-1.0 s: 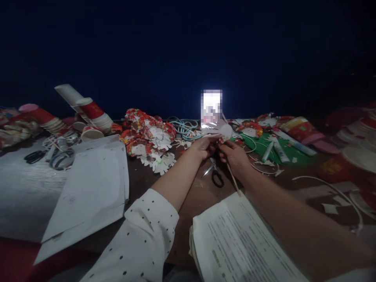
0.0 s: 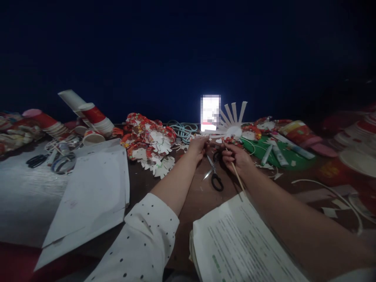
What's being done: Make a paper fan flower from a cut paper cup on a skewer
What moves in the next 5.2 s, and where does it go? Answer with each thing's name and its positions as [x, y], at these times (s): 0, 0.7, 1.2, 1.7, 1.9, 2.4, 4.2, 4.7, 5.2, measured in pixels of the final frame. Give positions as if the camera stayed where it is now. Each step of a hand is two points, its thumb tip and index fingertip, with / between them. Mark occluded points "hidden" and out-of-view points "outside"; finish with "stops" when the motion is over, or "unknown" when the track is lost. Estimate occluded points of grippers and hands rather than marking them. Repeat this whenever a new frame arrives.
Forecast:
paper cup cut into fan strips: [233, 129] [222, 133] [234, 136] [236, 138] stops
wooden skewer: [235, 170] [230, 175] [231, 173] [232, 176] [234, 177] [234, 177] stops
right hand: [222, 143]/[226, 142] [216, 146]/[217, 144] [218, 145]/[221, 143] [216, 148]/[216, 144] [217, 148]/[217, 144] [219, 148]/[217, 143] [216, 149]/[213, 151] [220, 149]/[215, 150] [219, 149]/[214, 150]

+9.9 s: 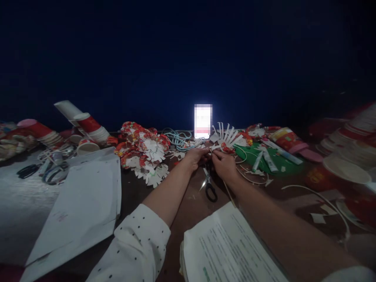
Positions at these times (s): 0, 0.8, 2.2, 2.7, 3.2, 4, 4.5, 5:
paper cup cut into fan strips: [224, 143] [224, 143] [225, 142] [223, 143] [223, 144] [223, 144] [221, 141] [213, 141]
right hand: [212, 154]/[209, 159] [211, 155]/[207, 156] [213, 154]/[210, 152] [211, 155]/[208, 153] [211, 155]/[207, 151] [211, 155]/[207, 151] [212, 155]/[206, 154] [213, 153]/[207, 154]

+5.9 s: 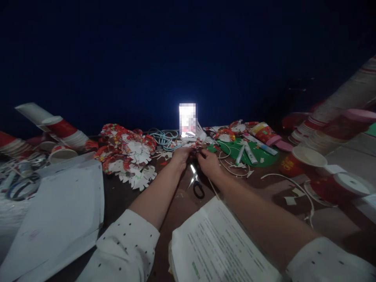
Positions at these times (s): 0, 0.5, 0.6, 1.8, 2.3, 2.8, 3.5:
right hand: [196, 154]/[193, 156] [198, 149]/[196, 151] [197, 148]/[197, 152] [199, 153]/[195, 158] [196, 151]/[196, 150] [194, 150]/[196, 151] [195, 150]/[197, 148]

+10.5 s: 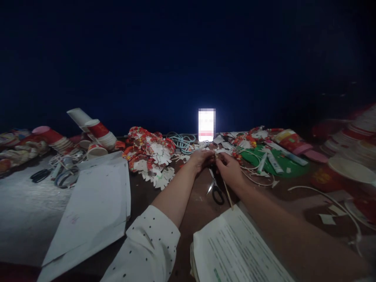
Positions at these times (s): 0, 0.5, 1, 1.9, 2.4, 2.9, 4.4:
paper cup cut into fan strips: [231, 150] [231, 150] [231, 148] [232, 147] [209, 149] [218, 146] [228, 150]

